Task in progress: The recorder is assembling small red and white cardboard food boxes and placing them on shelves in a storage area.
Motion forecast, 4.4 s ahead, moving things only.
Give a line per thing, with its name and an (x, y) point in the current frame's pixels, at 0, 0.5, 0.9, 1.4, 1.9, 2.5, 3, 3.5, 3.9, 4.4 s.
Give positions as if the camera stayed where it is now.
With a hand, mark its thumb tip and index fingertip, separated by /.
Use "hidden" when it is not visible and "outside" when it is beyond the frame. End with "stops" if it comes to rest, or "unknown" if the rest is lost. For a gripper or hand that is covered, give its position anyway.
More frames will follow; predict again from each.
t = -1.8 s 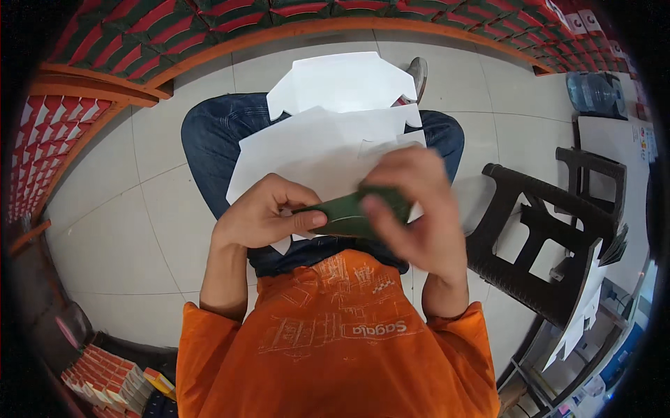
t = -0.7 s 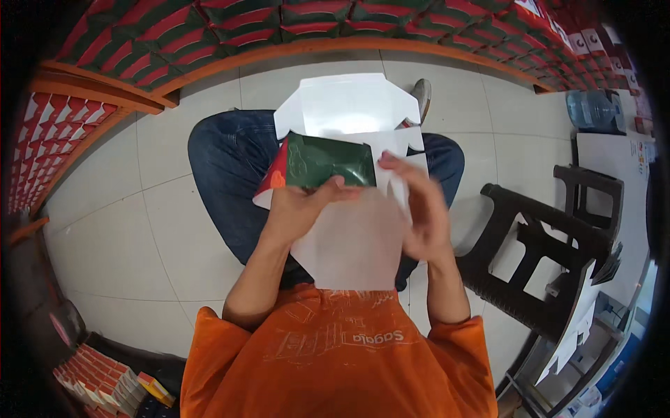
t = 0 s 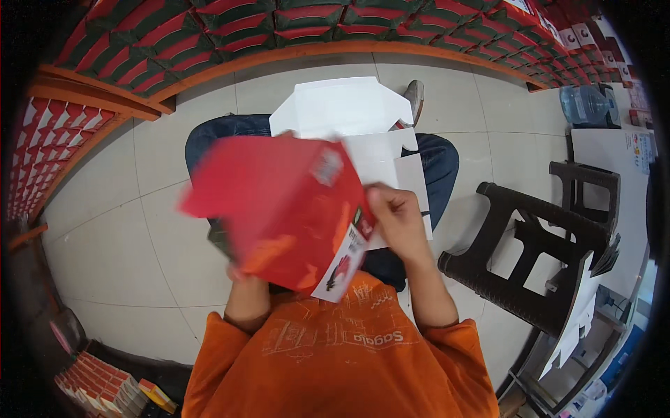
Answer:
red and green cardboard food box: (288, 214) (336, 250) outside outside stops
red and green cardboard food box: (361, 157) (361, 157) (340, 170) (346, 168) (340, 167) (379, 204) (347, 257) (351, 214) (351, 221) (351, 230)
left hand: (287, 268)/(296, 196) (330, 262)/(356, 170) (391, 161)/(379, 128) (373, 169)/(369, 171) (382, 227)/(380, 201) (324, 219)/(311, 231) (322, 234)/(324, 215) (327, 246)/(324, 246) (321, 270)/(331, 246) (354, 250)/(358, 214)
right hand: (375, 189)/(367, 184) (402, 237)/(374, 212) (478, 55)/(466, 36) (436, 55)/(433, 64) (395, 230)/(405, 222) (363, 227)/(367, 195) (332, 270)/(353, 185) (358, 293)/(369, 261) (343, 257)/(340, 237) (389, 245)/(400, 237)

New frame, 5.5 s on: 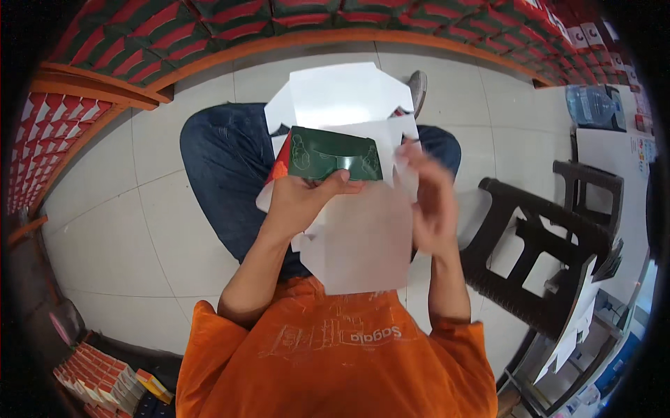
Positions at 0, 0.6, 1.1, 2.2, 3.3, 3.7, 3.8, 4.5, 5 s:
red and green cardboard food box: (335, 188) (289, 204) (333, 252) outside stops
red and green cardboard food box: (340, 104) (340, 104) (340, 104) (341, 156) (339, 202) (347, 188) (367, 163) (350, 202) (323, 208)
left hand: (349, 185)/(346, 165) (264, 260)/(249, 187) (325, 261)/(346, 168) (372, 170)/(377, 169) (311, 234)/(304, 237) (279, 251)/(282, 241) (271, 249)/(275, 234) (332, 255)/(337, 248) (325, 187)/(328, 165)
right hand: (388, 197)/(401, 171) (379, 195)/(372, 183) (370, 253)/(360, 209) (413, 187)/(423, 180) (360, 221)/(365, 189) (377, 246)/(396, 174) (410, 215)/(450, 154) (355, 255)/(342, 228) (359, 249)/(364, 215)

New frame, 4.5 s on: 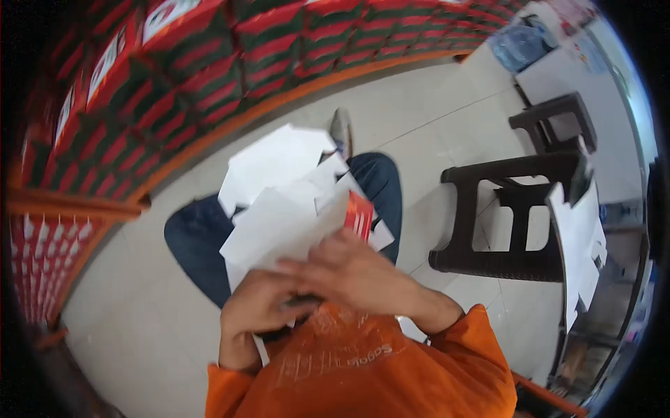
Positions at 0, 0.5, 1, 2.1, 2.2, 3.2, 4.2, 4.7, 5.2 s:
red and green cardboard food box: (304, 246) (284, 258) (293, 255) (270, 257) (264, 273) outside hidden hidden hidden
red and green cardboard food box: hidden hidden hidden (293, 175) (293, 175) (304, 211) (276, 193) (279, 251) (266, 246)
left hand: (305, 293)/(308, 286) (275, 241)/(275, 223) (294, 241)/(296, 227) (249, 293)/(223, 256) (253, 298)/(241, 239) (380, 208)/(341, 178) (348, 258)/(335, 219) (286, 283)/(278, 291) (296, 299)/(297, 281)
right hand: (316, 285)/(292, 267) (319, 280)/(311, 252) (325, 251)/(323, 234) (320, 227)/(314, 221) (307, 234)/(305, 231) outside/(420, 2) (344, 250)/(361, 241) (313, 258)/(310, 235) (318, 288)/(316, 243)

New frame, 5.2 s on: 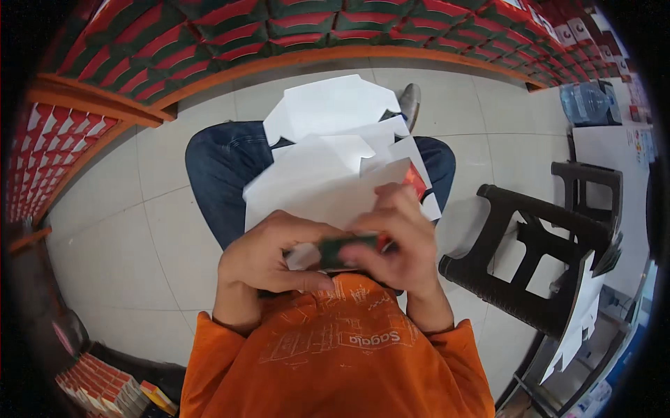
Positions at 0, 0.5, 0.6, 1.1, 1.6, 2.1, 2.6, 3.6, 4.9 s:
red and green cardboard food box: (335, 209) (341, 202) (336, 205) (320, 196) (328, 164) (327, 156) (341, 193) outside hidden
red and green cardboard food box: hidden hidden hidden hidden hidden (337, 97) (337, 97) (347, 161) (363, 197)
left hand: (329, 271)/(335, 251) (327, 258)/(341, 247) (336, 245)/(347, 232) (306, 198)/(307, 176) (342, 165)/(341, 143) (243, 251)/(245, 166) (324, 233)/(325, 147) (381, 158)/(379, 165) (328, 210)/(318, 220)
right hand: (356, 265)/(372, 217) (358, 273)/(350, 256) (362, 254)/(366, 233) (355, 246)/(354, 219) (370, 200)/(367, 156) (400, 164)/(393, 143) (378, 218)/(364, 174) (526, 35)/(518, 43) (366, 218)/(378, 200)

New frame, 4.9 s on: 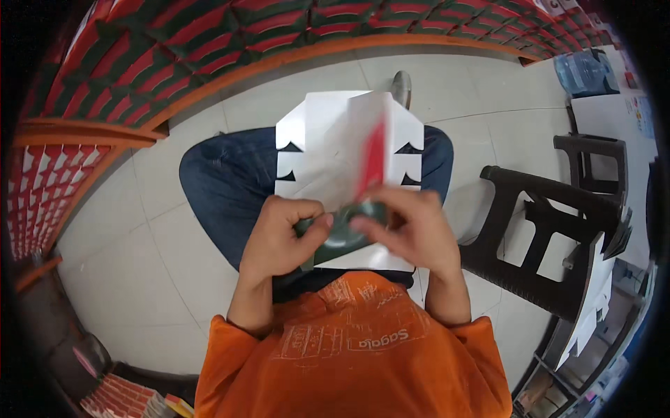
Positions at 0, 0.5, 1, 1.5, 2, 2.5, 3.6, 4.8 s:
red and green cardboard food box: (351, 204) (335, 199) (322, 201) (327, 210) (305, 184) (312, 212) (317, 202) (506, 62)
left hand: (320, 218)/(312, 229) (301, 267)/(305, 239) (329, 250)/(331, 239) (328, 248)/(327, 246) (290, 203)/(296, 178) (302, 193)/(304, 177) (242, 266)/(275, 213) (253, 101)/(215, 64)
right hand: (358, 223)/(369, 203) (376, 239)/(384, 172) (358, 260)/(351, 243) (362, 242)/(367, 229) (345, 280)/(350, 241) (349, 237)/(356, 196) (361, 209)/(356, 149) (548, 115)/(529, 90)

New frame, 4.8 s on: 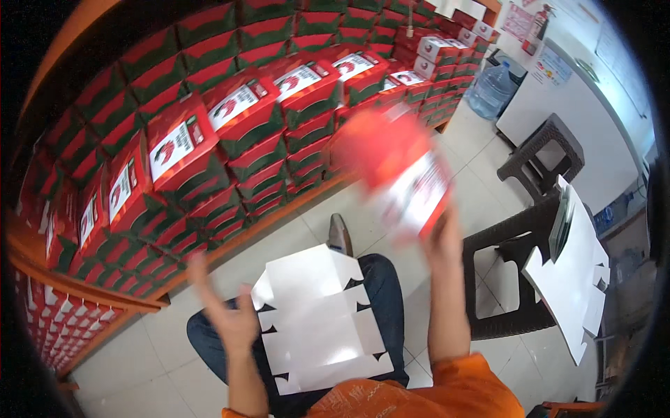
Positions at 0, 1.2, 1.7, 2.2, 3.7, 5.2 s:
red and green cardboard food box: (396, 172) (72, 209) (81, 211) stops
red and green cardboard food box: (319, 319) (319, 319) (319, 319) (315, 322) (289, 351) (293, 359)
left hand: (225, 285)/(196, 261) (63, 224)/(52, 215) (238, 287)/(213, 267) (344, 338)/(339, 325) (279, 365)/(277, 370) (309, 378)/(304, 373)
right hand: (445, 193)/(427, 179) (180, 166)/(180, 130) (354, 204)/(348, 205) (376, 336)/(379, 333) (310, 364)/(298, 343) (308, 371)/(295, 359)

